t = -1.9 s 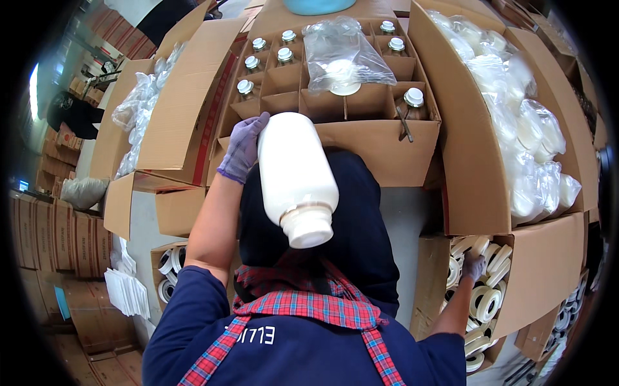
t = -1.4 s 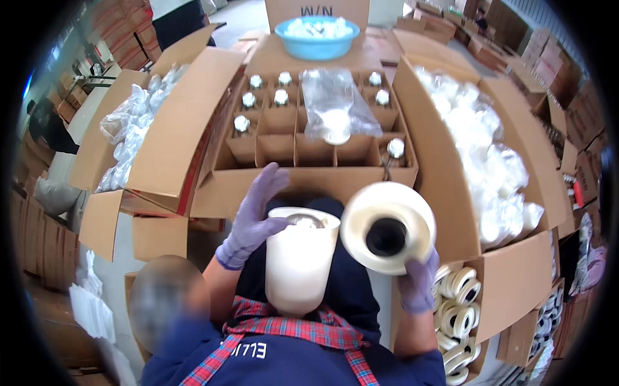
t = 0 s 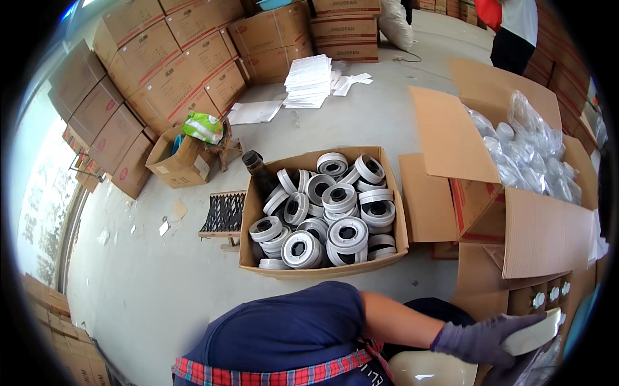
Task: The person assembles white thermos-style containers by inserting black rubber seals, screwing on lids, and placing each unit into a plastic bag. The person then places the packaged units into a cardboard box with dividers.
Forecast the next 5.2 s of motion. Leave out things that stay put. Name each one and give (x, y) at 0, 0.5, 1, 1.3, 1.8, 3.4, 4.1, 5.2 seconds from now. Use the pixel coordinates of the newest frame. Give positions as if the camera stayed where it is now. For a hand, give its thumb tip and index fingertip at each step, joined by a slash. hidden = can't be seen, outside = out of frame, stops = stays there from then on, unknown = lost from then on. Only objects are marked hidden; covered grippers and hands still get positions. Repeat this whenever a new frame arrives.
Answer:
white thermos body with handle: (432, 372) (432, 372) (432, 372) (432, 372) (419, 385) outside (414, 379) (405, 381)
cream base cap with black center: (532, 334) (542, 329) (519, 377) outside outside outside (468, 384) outside
left hand: (504, 358)/(542, 313) (514, 351)/(553, 308) outside/(529, 369) outside outside outside (489, 366)/(476, 376) outside/(463, 378)
right hand: (524, 345)/(550, 327) (510, 335)/(552, 315) outside outside outside outside outside outside

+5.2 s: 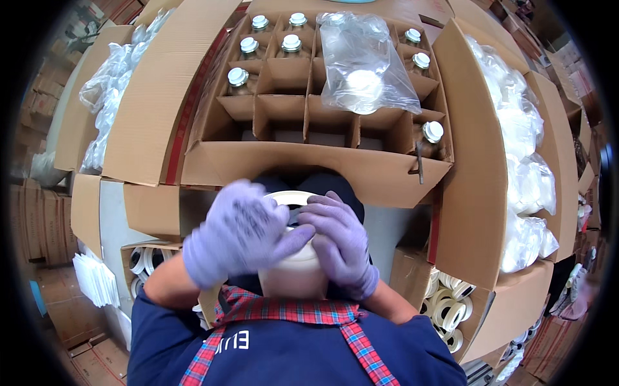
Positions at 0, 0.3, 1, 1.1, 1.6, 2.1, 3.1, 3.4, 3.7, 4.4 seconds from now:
white thermos body with handle: (293, 274) (295, 269) (310, 276) (306, 274) (282, 269) (293, 259) (280, 277) (282, 274) (295, 273) (306, 293)
cream base cap with black center: (294, 220) (297, 225) (287, 223) (290, 221) (286, 219) (296, 208) (277, 232) (286, 218) (292, 220) (343, 287)
left hand: (290, 232)/(276, 222) (279, 220)/(283, 216) (308, 241)/(275, 230) (308, 239)/(277, 225) (266, 204)/(290, 184) (255, 189)/(280, 173) (259, 231)/(288, 212) (260, 199)/(289, 199) (290, 234)/(281, 225) (306, 268)/(337, 239)
right hand: (321, 235)/(308, 215) (325, 216)/(309, 216) (321, 192)/(304, 207) (325, 195)/(307, 206) (300, 264)/(296, 210) (333, 208)/(316, 175) (318, 260)/(305, 224) (301, 248)/(290, 227) (336, 210)/(318, 219) (360, 343)/(351, 294)

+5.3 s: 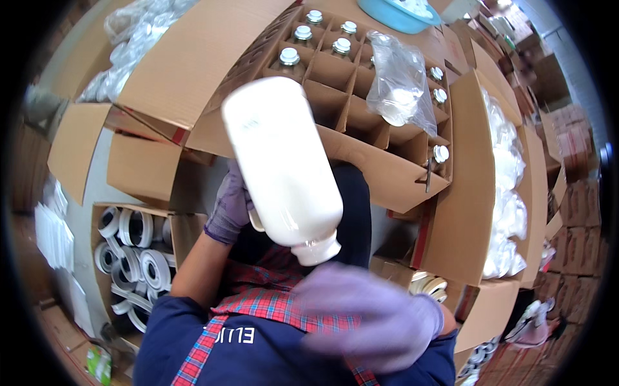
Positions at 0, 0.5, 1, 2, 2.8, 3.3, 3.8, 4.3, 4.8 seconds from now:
white thermos body with handle: (283, 166) (277, 130) (339, 259) (330, 251) (323, 275) (325, 271) (392, 272) (367, 281) (345, 218)
cream base cap with black center: hidden hidden (359, 216) (343, 94) (339, 102) stops
left hand: (246, 161)/(265, 154) (231, 144)/(250, 122) (300, 241)/(309, 209) (309, 206)/(313, 211) (311, 288)/(335, 247) (258, 266)/(284, 212) (366, 308)/(363, 218) (364, 308)/(370, 229) (291, 277)/(284, 244)
right hand: (361, 349)/(324, 321) outside (341, 262)/(362, 195) (330, 126)/(344, 99) (355, 312)/(346, 279) (367, 315)/(373, 280) (401, 281)/(398, 261) (398, 259)/(383, 247) (386, 233)/(387, 195)

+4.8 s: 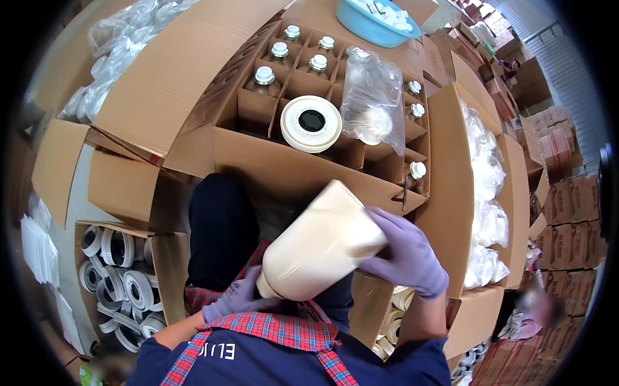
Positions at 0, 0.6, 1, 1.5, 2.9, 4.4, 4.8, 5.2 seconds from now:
white thermos body with handle: (319, 245) (317, 248) (317, 248) (309, 257) (308, 255) (314, 255) (308, 257) (308, 266)
cream base cap with black center: (311, 124) (330, 127) (347, 166) (326, 206) (323, 207) (338, 215) (339, 216) (348, 245)
left hand: (271, 298)/(262, 266) (315, 131)/(303, 100) (311, 195)/(327, 147) (280, 238)/(312, 203) (279, 192)/(278, 169) (303, 233)/(317, 219) (308, 237)/(330, 219) (317, 216)/(338, 212)
right hand: (361, 257)/(361, 219) (354, 179)/(355, 165) (367, 174)/(352, 145) (358, 249)/(331, 202) (330, 315)/(330, 247) (357, 224)/(346, 194) (355, 218)/(339, 198) (371, 257)/(351, 228)

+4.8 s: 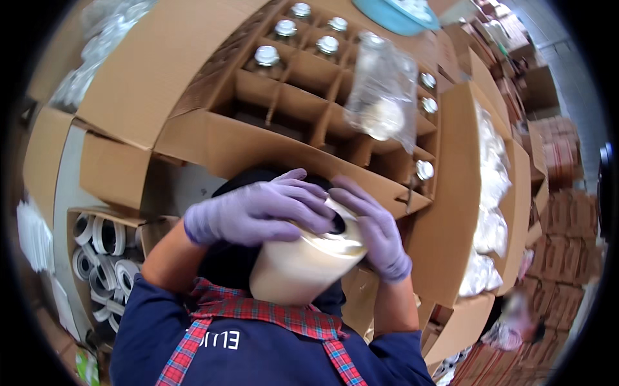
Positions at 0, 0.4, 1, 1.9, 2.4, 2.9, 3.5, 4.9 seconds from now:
white thermos body with handle: (298, 265) (297, 273) (284, 277) (301, 296) (280, 295) (283, 293) (300, 289) (278, 236)
cream base cap with black center: (333, 226) (344, 252) (320, 268) (336, 299) (319, 307) (320, 305) (332, 293) hidden
dark metal T-shaped wrench: (410, 196) (410, 196) (412, 195) (344, 295) (325, 318) (326, 316) (342, 285) (411, 189)
left hand: (298, 249)/(323, 227) (309, 221)/(332, 215) (284, 236)/(283, 240) (284, 280)/(287, 264) (301, 257)/(300, 258) (293, 260)/(296, 257) (276, 271)/(279, 257) (240, 224)/(237, 226)
right hand: (351, 225)/(334, 200) (366, 266)/(346, 233) (415, 179)/(416, 185) (350, 298)/(352, 293) (339, 329)/(332, 319) (343, 323)/(334, 314) (356, 280)/(356, 275) (361, 144)/(389, 122)

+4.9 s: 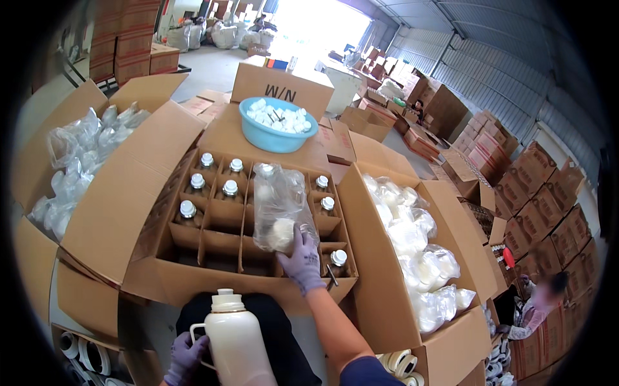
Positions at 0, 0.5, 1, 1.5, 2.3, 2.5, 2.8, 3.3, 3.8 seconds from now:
white thermos body with handle: (238, 345) (242, 344) (243, 344) (247, 347) (249, 351) stops
clear plastic bag: (282, 207) (273, 199) (206, 216) (179, 250) stops
white thermos cup lid: (282, 234) (270, 236) (242, 263) (235, 301) (240, 305) stops
left hand: (204, 341)/(203, 344) (211, 343)/(214, 341) (212, 344)/(215, 344) (218, 351)/(219, 346) (218, 353)/(218, 351) stops
right hand: (279, 258)/(296, 232) (268, 229)/(274, 217) (241, 260)/(236, 247) (225, 300)/(221, 287) (234, 305)/(230, 288) (231, 304)/(230, 285) (228, 303)/(232, 285) stops

